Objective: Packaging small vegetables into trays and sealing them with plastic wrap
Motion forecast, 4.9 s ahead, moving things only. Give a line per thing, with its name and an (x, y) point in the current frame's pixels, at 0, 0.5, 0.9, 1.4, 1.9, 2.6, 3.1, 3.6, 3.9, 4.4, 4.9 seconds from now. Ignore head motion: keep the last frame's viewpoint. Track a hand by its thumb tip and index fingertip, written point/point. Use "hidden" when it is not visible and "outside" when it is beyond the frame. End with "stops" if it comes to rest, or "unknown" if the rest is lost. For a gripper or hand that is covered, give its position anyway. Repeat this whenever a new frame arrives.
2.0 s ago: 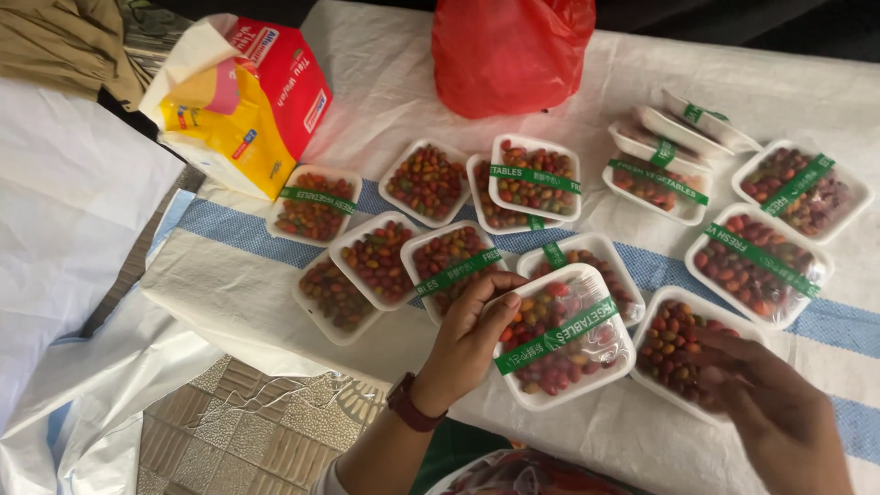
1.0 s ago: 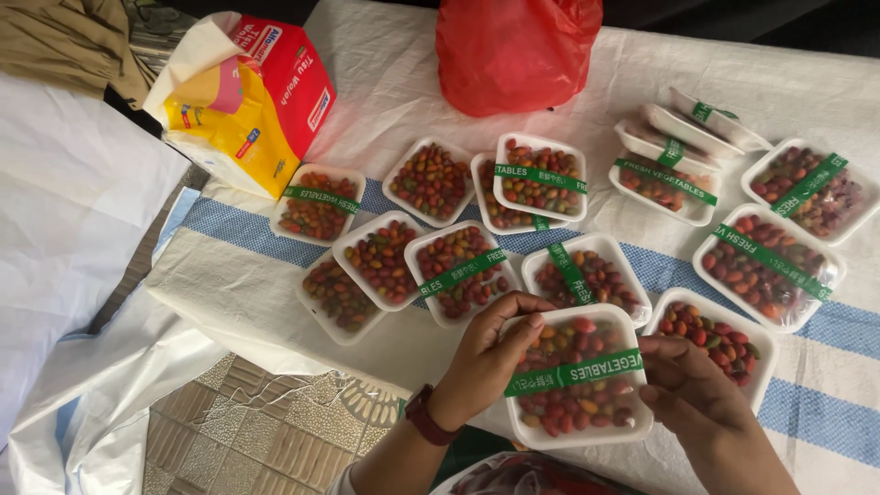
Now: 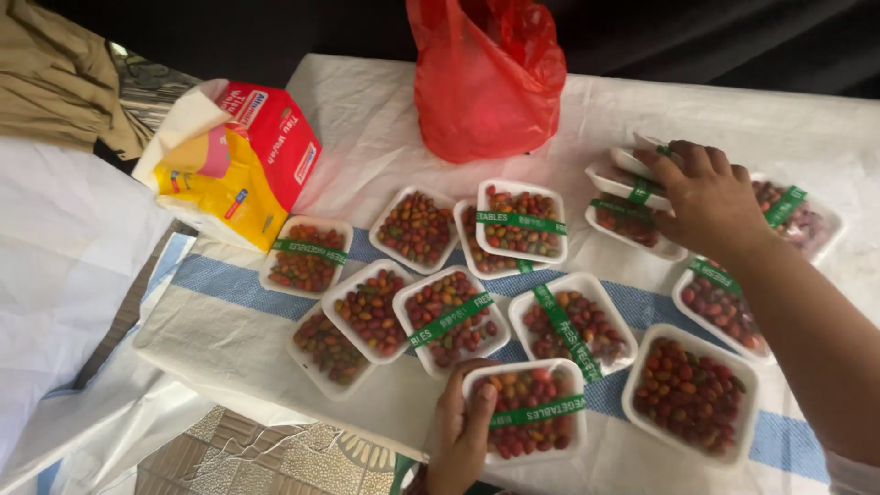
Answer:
wrapped tray of red vegetables with green tape: (528, 411) (530, 408) (522, 409) (526, 411) (434, 315) (412, 276) stops
foam tray of red and orange vegetables: (670, 151) (610, 155) (615, 170) (615, 170) (611, 163) (604, 394) (581, 414) (599, 424) (604, 419) (615, 445) (609, 447)
wrapped tray of dark vegetables: (635, 164) (566, 154) (574, 165) stops
wrapped vegetable tray with green tape: (626, 186) (545, 173) (536, 178) stops
wrapped vegetable tray with green tape: (633, 224) (645, 228) (654, 207) stops
left hand: (488, 385)/(498, 369) (488, 382)/(488, 366) (488, 389)/(476, 378) (490, 390)/(482, 361) (383, 304)/(355, 270) (573, 381)/(583, 332) (538, 397)/(541, 361) (551, 413)/(553, 377) (552, 414)/(555, 367) (560, 446)/(575, 446) (592, 466)/(585, 493)
right hand: (656, 222)/(643, 148) (573, 207)/(573, 143) (510, 260)/(523, 202) (555, 214)/(556, 173) (625, 183)/(613, 150) (639, 440)/(628, 412) (744, 427)/(746, 413) (807, 430)/(810, 414) (697, 452)/(686, 412) (674, 456)/(662, 443) outside/(637, 481)

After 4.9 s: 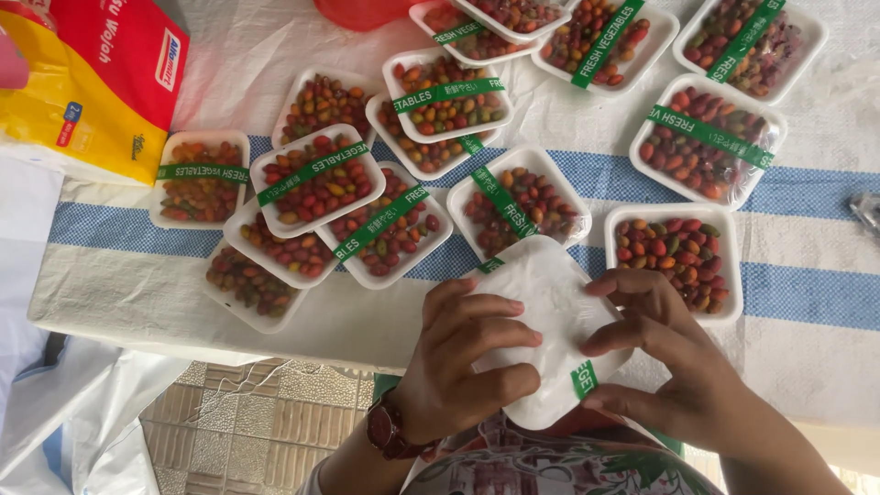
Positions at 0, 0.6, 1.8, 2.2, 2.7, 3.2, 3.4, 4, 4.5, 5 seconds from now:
foam tray of red and orange vegetables: (547, 330) (527, 320) (518, 295) (520, 300) (524, 300) (536, 305) (522, 305) (526, 308) (528, 338) (540, 357)
left hand: (533, 352)/(526, 381) (529, 359)/(416, 253) (493, 321)/(531, 265) (492, 317)/(536, 268) (492, 317)/(546, 275) (477, 299)/(531, 263) (492, 308)/(512, 264) (531, 345)/(530, 301) (483, 312)/(513, 304) (550, 341)/(534, 310)
right hand: (591, 402)/(584, 356) (581, 397)/(582, 386) (566, 317)/(585, 282) (578, 298)/(579, 303) (569, 317)/(603, 263) (636, 287)/(644, 299) (591, 320)/(582, 303) (565, 366)/(571, 343) (597, 319)/(588, 334) (583, 281)/(591, 300)

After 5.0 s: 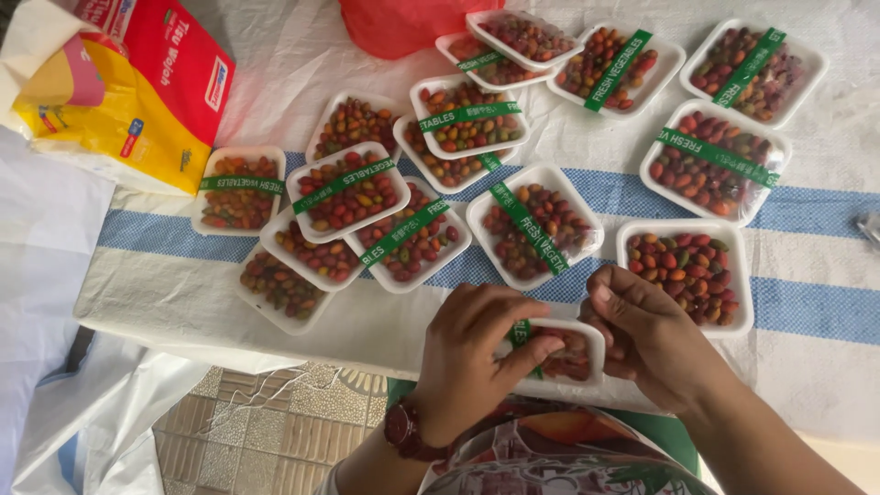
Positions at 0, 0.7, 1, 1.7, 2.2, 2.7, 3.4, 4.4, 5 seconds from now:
foam tray of red and orange vegetables: (550, 352) (536, 342) (540, 342) (536, 341) (527, 338) (501, 341) (510, 350) (507, 350) (507, 361)
green utility knife in clear sleeve: (869, 227) outside outside (821, 241) (715, 250) (616, 325) (578, 341) (573, 318) (574, 327)
left hand: (560, 340)/(545, 312) (532, 306)/(508, 287) (535, 306)/(527, 291) (516, 317)/(517, 305) (548, 367)/(493, 289) (525, 336)/(480, 272) (529, 359)/(501, 289) (527, 367)/(493, 301) (515, 337)/(502, 312)
right hand: (592, 290)/(600, 308) outside outside (829, 275)/(813, 226) (766, 295)/(735, 277) (677, 372)/(655, 324) (655, 363)/(626, 338) (642, 329)/(605, 318) (781, 332)/(762, 286)

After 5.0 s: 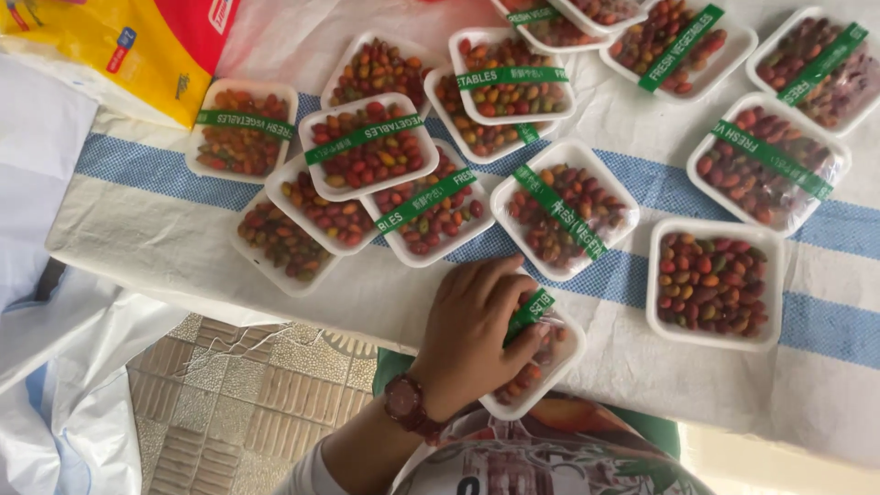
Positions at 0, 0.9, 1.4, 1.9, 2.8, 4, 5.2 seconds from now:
green utility knife in clear sleeve: (620, 324) (612, 338) (607, 334) (604, 333) (622, 350) (622, 347) outside
left hand: (541, 324)/(530, 296) (551, 324)/(534, 298) (553, 323)/(530, 303) (553, 325)/(526, 303) (540, 314)/(528, 301) (535, 310)/(523, 310) (557, 318)/(544, 313)
right hand: (806, 346)/(795, 297) (667, 390)/(641, 341) (664, 385)/(635, 332) (656, 383)/(627, 331) (682, 396)/(655, 346) (674, 391)/(646, 342) (806, 318)/(846, 302)

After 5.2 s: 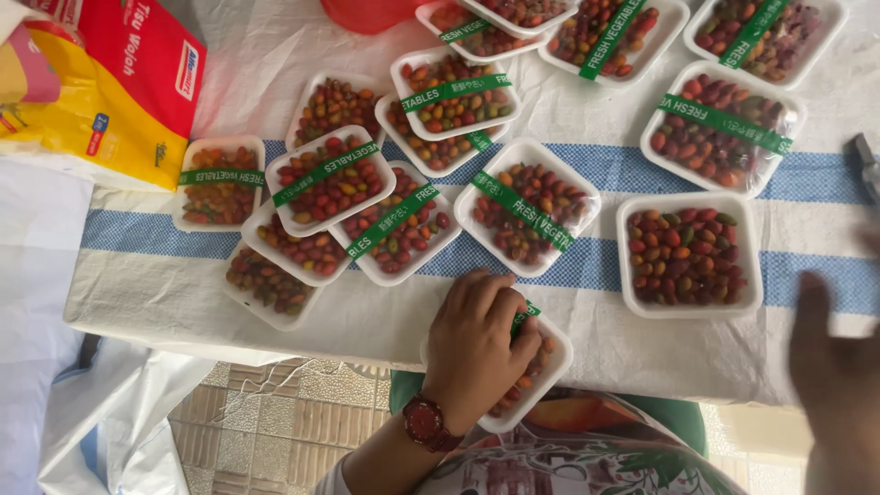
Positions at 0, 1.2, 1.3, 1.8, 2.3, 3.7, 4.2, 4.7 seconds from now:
foam tray of red and orange vegetables: (514, 362) (516, 366) (516, 366) (533, 364) (521, 357) (505, 330) (504, 333) (504, 345)
left hand: (529, 317)/(515, 315) (513, 343)/(514, 340) (514, 339)/(514, 337) (564, 424)/(548, 310) (560, 382)/(518, 286) (503, 419)/(487, 423) (473, 404)/(435, 370) (525, 329)/(502, 310)
right hand: (776, 279)/(809, 257) (549, 339)/(532, 324) (552, 343)/(537, 330) (557, 347)/(554, 342) (585, 385)/(589, 383) (569, 312)/(579, 334) (569, 312)/(582, 335) (564, 336)/(594, 356)

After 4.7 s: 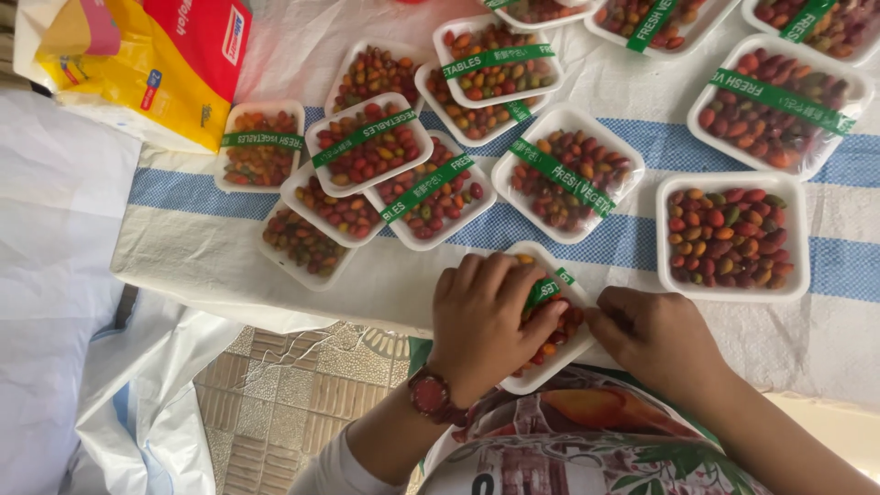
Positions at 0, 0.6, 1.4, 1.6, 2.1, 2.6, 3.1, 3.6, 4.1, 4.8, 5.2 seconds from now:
foam tray of red and orange vegetables: (533, 319) (532, 320) (538, 315) (539, 315) (547, 311) (565, 296) (568, 346) (549, 335) (567, 317) (672, 262) (722, 234)
clear plastic wrap with green tape: (539, 292) (507, 268) (443, 302) (441, 306) (458, 319) (475, 308) (489, 277) (534, 220) (573, 175) (737, 165) (792, 125)
left hand: (558, 301)/(535, 282) (502, 252)/(501, 257) (481, 330)/(464, 289) (475, 325)/(460, 295) (469, 323)/(473, 304) (479, 306)/(488, 298) (471, 259)/(477, 259) (516, 166)/(526, 165) (560, 92)/(574, 86) (769, 134)/(734, 162) (849, 93)/(826, 96)
right hand: (594, 315)/(624, 337) (598, 325)/(617, 342) (613, 329)/(635, 346) (614, 329)/(633, 347) (621, 312)/(609, 297) (635, 307)/(617, 269) (632, 322)/(596, 280) (617, 319)/(574, 274) (646, 302)/(609, 249) (747, 209)/(691, 192) (819, 190)/(751, 157)

